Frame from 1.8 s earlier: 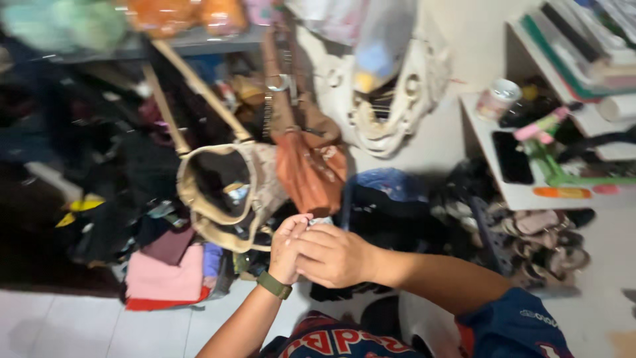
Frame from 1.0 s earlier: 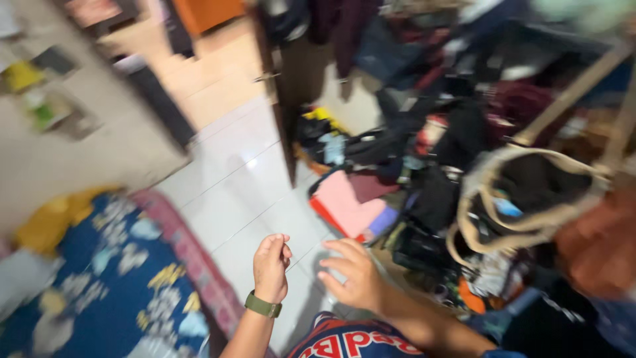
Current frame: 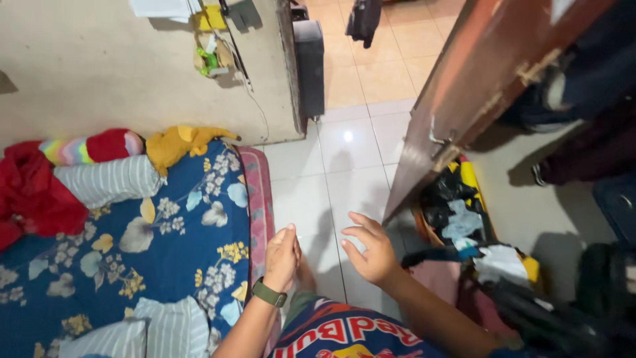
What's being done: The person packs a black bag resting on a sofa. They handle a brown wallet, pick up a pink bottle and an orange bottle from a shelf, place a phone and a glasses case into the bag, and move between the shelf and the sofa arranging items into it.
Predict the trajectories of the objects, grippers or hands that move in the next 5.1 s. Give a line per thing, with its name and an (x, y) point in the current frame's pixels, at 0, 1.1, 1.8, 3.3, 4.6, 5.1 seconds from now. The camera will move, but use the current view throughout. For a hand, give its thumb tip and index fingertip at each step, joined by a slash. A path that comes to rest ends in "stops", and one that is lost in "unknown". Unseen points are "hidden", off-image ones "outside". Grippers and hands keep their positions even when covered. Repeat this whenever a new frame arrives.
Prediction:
knotted dark floral curtain: (364, 20) (364, 20) (364, 20) outside hidden (387, 34)
left hand: (291, 225)/(296, 244) (306, 48)/(311, 47) outside outside outside outside
right hand: (345, 241)/(346, 232) (328, 40)/(329, 41) outside outside outside outside

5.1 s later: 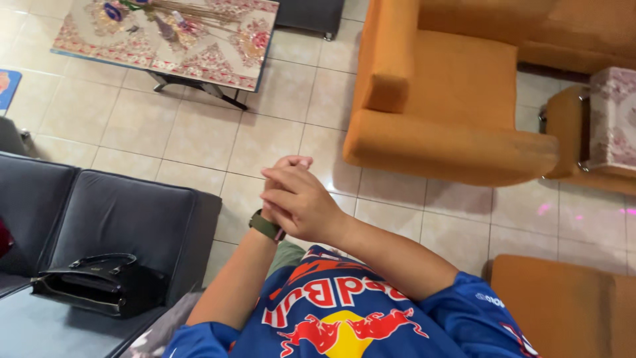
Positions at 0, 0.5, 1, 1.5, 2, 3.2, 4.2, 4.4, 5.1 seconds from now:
black handbag: (99, 286) (99, 286) (99, 286) (99, 286) (99, 286) (82, 286) (97, 282) (100, 282) (95, 281)
left hand: (302, 166)/(304, 161) (208, 143)/(216, 141) (102, 163)/(108, 161) (74, 225)/(79, 223) (79, 281)/(84, 279) (58, 329)/(66, 328) (78, 297)/(79, 297) stops
right hand: (269, 209)/(264, 196) (185, 161)/(176, 149) (104, 163)/(87, 153) (78, 187)/(69, 188) (70, 246)/(57, 249) (75, 305)/(85, 285) (114, 288)/(115, 271) (116, 289)/(116, 264) (116, 291)/(106, 281)

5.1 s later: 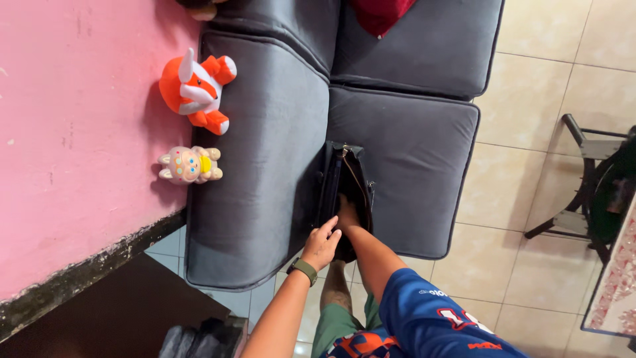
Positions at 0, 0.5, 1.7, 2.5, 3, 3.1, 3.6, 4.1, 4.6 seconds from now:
black glasses case: hidden hidden (356, 231) (326, 330) outside outside outside outside outside
black handbag: (345, 197) (346, 197) (347, 197) (330, 238) (330, 238) (330, 238) (330, 238) hidden hidden
left hand: (339, 232)/(335, 216) (340, 232)/(336, 216) (342, 228)/(336, 220) (267, 304)/(255, 271) outside outside outside outside outside
right hand: (332, 215)/(339, 189) (329, 217)/(331, 193) (352, 239)/(370, 204) (315, 339)/(333, 288) outside outside outside outside outside

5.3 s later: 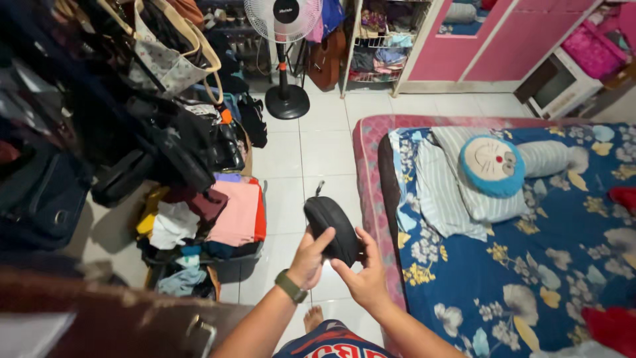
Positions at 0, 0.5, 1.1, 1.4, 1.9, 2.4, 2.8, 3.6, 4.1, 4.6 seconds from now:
black glasses case: (332, 230) (345, 156) (346, 77) (329, 48) outside outside outside outside outside hidden
left hand: (330, 229)/(332, 215) (345, 152)/(342, 148) (346, 74)/(342, 72) (330, 48)/(328, 48) outside outside outside outside outside outside
right hand: (337, 262)/(358, 229) (357, 179)/(360, 163) (354, 90)/(353, 77) (338, 60)/(338, 48) (307, 11)/(309, 2) outside outside outside outside outside

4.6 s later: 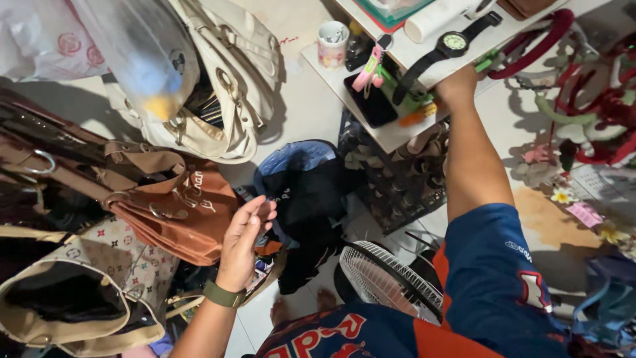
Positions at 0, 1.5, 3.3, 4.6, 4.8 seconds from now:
left hand: (255, 215)/(263, 198) (213, 267)/(226, 242) unknown
right hand: (438, 67)/(440, 65) (281, 255)/(292, 248) outside unknown

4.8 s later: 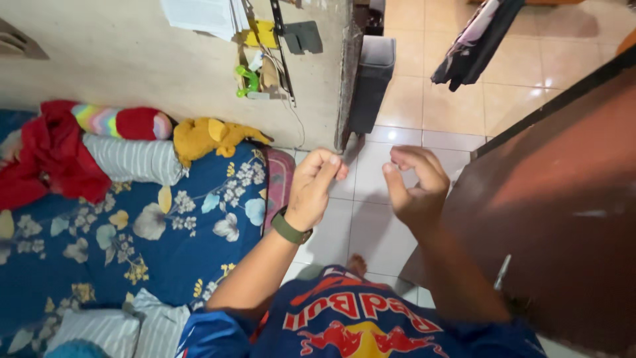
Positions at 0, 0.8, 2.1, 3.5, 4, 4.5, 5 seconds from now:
black handbag: hidden (359, 16) (359, 16) (359, 16) (349, 10) (346, 24) (344, 29)
left hand: (336, 160)/(339, 171) (386, 20)/(390, 30) outside outside outside/(365, 4) (368, 2)/(365, 8) (360, 9)/(352, 19)
right hand: (389, 166)/(395, 154) (406, 9)/(410, 7) outside outside outside (360, 16)/(356, 8) (360, 20)/(355, 24)

